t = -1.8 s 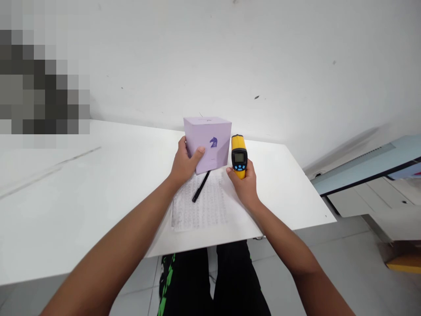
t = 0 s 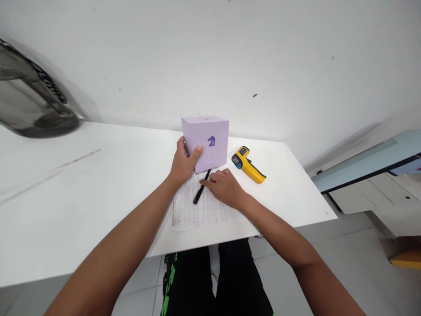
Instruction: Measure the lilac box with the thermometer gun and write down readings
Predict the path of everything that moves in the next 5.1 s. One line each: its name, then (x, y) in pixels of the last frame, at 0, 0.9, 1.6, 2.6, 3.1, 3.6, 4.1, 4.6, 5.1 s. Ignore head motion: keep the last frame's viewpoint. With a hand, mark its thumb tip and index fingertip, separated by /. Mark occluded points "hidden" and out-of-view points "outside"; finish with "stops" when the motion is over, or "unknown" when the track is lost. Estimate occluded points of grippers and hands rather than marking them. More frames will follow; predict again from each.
yellow infrared thermometer gun: (247, 165) (247, 165) (247, 165) (247, 165) (247, 165) (247, 165) (243, 159) (248, 154) (227, 161)
black pen: (202, 187) (245, 177) (244, 176) (245, 176) (246, 174) (233, 190) (215, 193) stops
right hand: (206, 185)/(197, 188) (222, 169)/(231, 184) (223, 170)/(229, 183) (223, 170)/(232, 183) (224, 168)/(231, 183) (223, 182)/(218, 180) (239, 167)/(236, 161) (239, 156)/(245, 162) (215, 173)/(224, 176)

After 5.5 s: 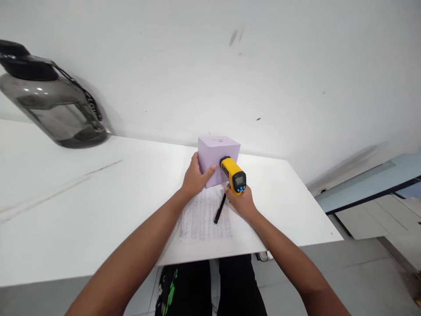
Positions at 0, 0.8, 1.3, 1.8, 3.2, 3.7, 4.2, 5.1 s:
yellow infrared thermometer gun: (234, 175) (248, 169) (245, 171) (245, 171) (246, 178) stops
black pen: (220, 206) (220, 206) (220, 206) (220, 206) (214, 207) (256, 197) (250, 191) (248, 190)
right hand: (222, 186)/(230, 189) (236, 177)/(241, 175) (234, 179)/(240, 176) (234, 179)/(239, 175) (222, 195)/(215, 196) (231, 188)/(236, 201) (226, 188)/(232, 199) (224, 190)/(232, 200)

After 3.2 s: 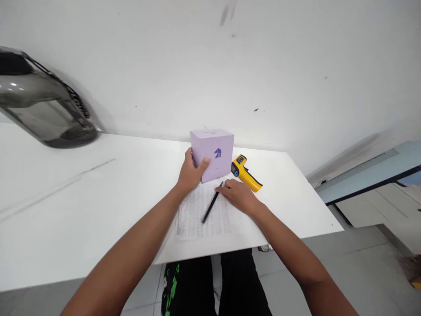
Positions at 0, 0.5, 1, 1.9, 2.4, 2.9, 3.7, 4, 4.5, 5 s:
black pen: (212, 203) (254, 191) (248, 185) (246, 185) (247, 185) (247, 185) (241, 200) (239, 206) (229, 206) (216, 207)
right hand: (220, 191)/(214, 191) (229, 184)/(234, 196) (223, 183)/(230, 194) (222, 185)/(230, 195) (224, 183)/(233, 194) (224, 182)/(235, 194) unknown

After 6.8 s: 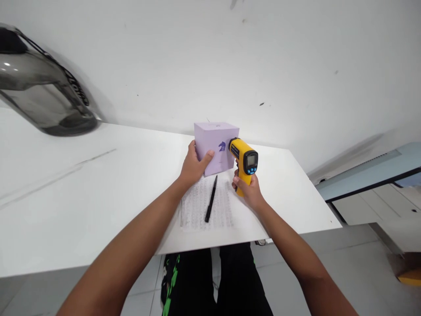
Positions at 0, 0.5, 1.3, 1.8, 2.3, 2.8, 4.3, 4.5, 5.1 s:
yellow infrared thermometer gun: (245, 162) (236, 164) (235, 165) (247, 159) (245, 159) (245, 160) (244, 158) (248, 155) (251, 166)
right hand: (230, 176)/(236, 173) (223, 179)/(230, 175) (222, 180)/(228, 175) (233, 172)/(241, 167) (231, 173)/(239, 164) (231, 173)/(239, 164) (234, 170)/(243, 159) (245, 163)/(251, 157) (234, 176)/(230, 172)

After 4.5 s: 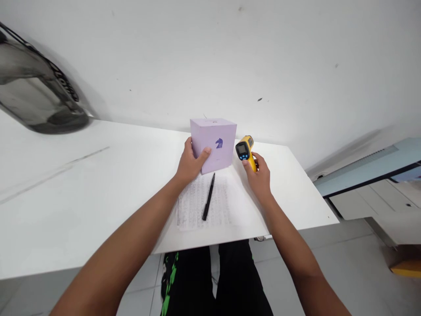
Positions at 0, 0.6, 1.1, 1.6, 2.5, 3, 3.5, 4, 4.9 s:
yellow infrared thermometer gun: (246, 152) (249, 163) stops
black pen: (209, 197) (209, 197) (227, 183) (249, 178) (248, 177) (247, 178) (248, 178) (249, 178) (231, 201)
right hand: (243, 160)/(249, 154) (232, 173)/(228, 170) (226, 179)/(221, 178) (225, 172)/(230, 188) (223, 175)/(233, 188) (223, 177)/(233, 189) (225, 175)/(237, 187) (226, 175)/(238, 187) (220, 191)/(214, 189)

